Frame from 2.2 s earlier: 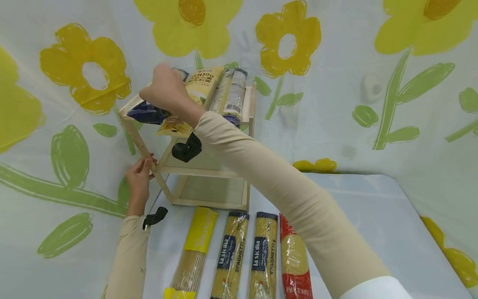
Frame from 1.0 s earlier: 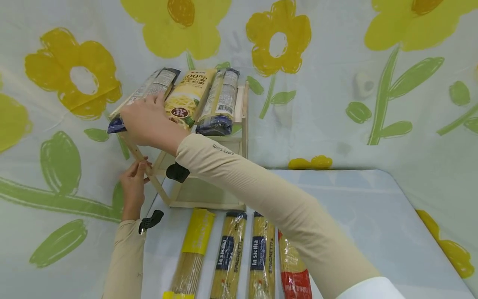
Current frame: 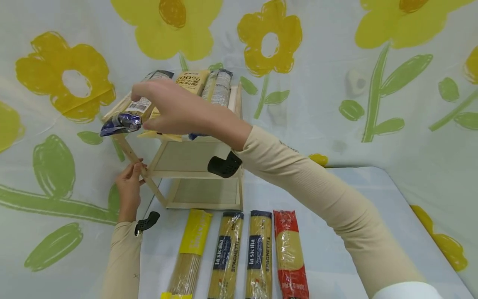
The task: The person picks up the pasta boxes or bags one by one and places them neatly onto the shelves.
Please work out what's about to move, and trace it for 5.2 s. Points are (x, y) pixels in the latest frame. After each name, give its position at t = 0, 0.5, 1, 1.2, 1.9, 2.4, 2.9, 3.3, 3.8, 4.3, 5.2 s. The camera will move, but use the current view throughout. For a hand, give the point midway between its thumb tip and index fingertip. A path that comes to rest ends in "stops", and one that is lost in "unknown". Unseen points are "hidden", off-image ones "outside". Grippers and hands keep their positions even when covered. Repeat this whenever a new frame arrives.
right hand: (133, 115) (176, 127) (218, 140) (235, 151) (267, 186) (280, 205) (285, 230) (287, 243) (283, 259) (283, 261) (284, 252)

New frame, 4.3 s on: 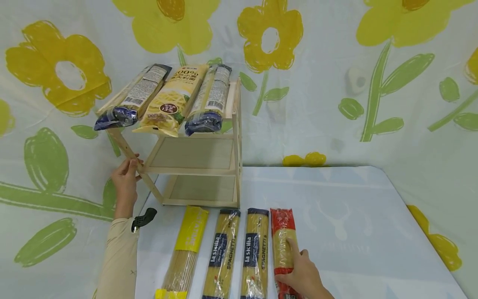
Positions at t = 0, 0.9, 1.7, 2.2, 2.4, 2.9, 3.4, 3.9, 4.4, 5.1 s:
red spaghetti bag: (285, 253) (287, 249) (267, 246) (246, 240) (239, 237) (226, 218) (217, 188) (214, 165) (216, 153) (220, 148)
right hand: (279, 259) (281, 250) (262, 250) (241, 248) (234, 244) (220, 216) (210, 186) (206, 158) (211, 151) (215, 151)

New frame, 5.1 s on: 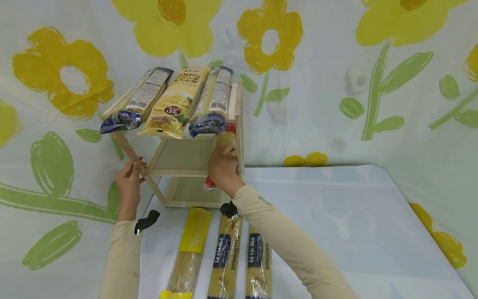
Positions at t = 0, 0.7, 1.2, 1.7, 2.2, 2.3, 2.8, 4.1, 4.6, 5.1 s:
left hand: (139, 161) (139, 161) (139, 161) (139, 161) (136, 164) (134, 169) (156, 201) (193, 271) (190, 269) (185, 266)
right hand: (218, 152) (207, 173) (210, 169) (221, 167) (236, 142) stops

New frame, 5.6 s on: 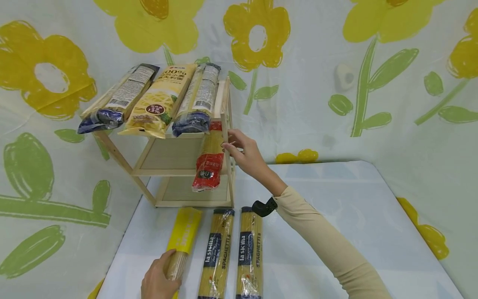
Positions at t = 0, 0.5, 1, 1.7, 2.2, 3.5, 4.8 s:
yellow-ended clear spaghetti bag: (178, 253) (170, 248) (157, 244) (152, 219) (162, 189) (181, 152) (181, 154)
left hand: (173, 268) (164, 263) (150, 262) (146, 232) (157, 200) (177, 156) (167, 164)

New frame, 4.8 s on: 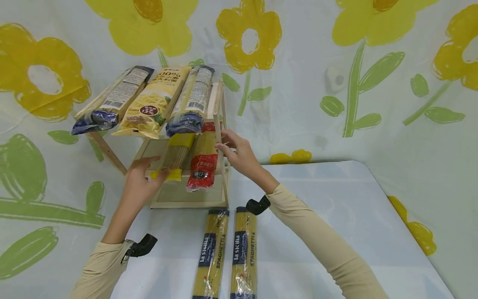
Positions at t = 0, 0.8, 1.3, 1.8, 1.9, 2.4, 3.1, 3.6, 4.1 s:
La Sicilia spaghetti bag with navy label: (211, 253) (211, 253) (211, 253) (211, 253) (211, 253) (211, 252) (210, 251) (195, 252) (161, 248)
left hand: (162, 164) (167, 196) (186, 216) (204, 237) (205, 242) (215, 265) (214, 263) (194, 263) (158, 259)

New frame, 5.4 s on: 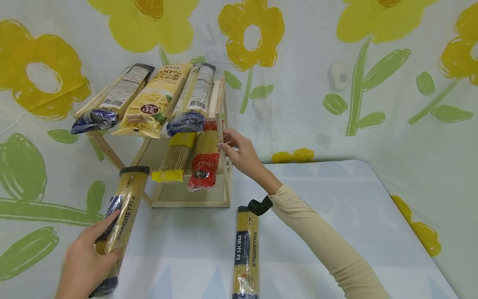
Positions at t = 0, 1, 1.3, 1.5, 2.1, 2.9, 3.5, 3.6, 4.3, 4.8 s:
La Sicilia spaghetti bag with navy label: (118, 226) (129, 176) (136, 162) (141, 157) (147, 153) stops
left hand: (114, 232) (121, 177) (130, 163) (136, 156) (140, 148) (148, 156) (148, 156) (148, 159) (181, 205) (226, 242)

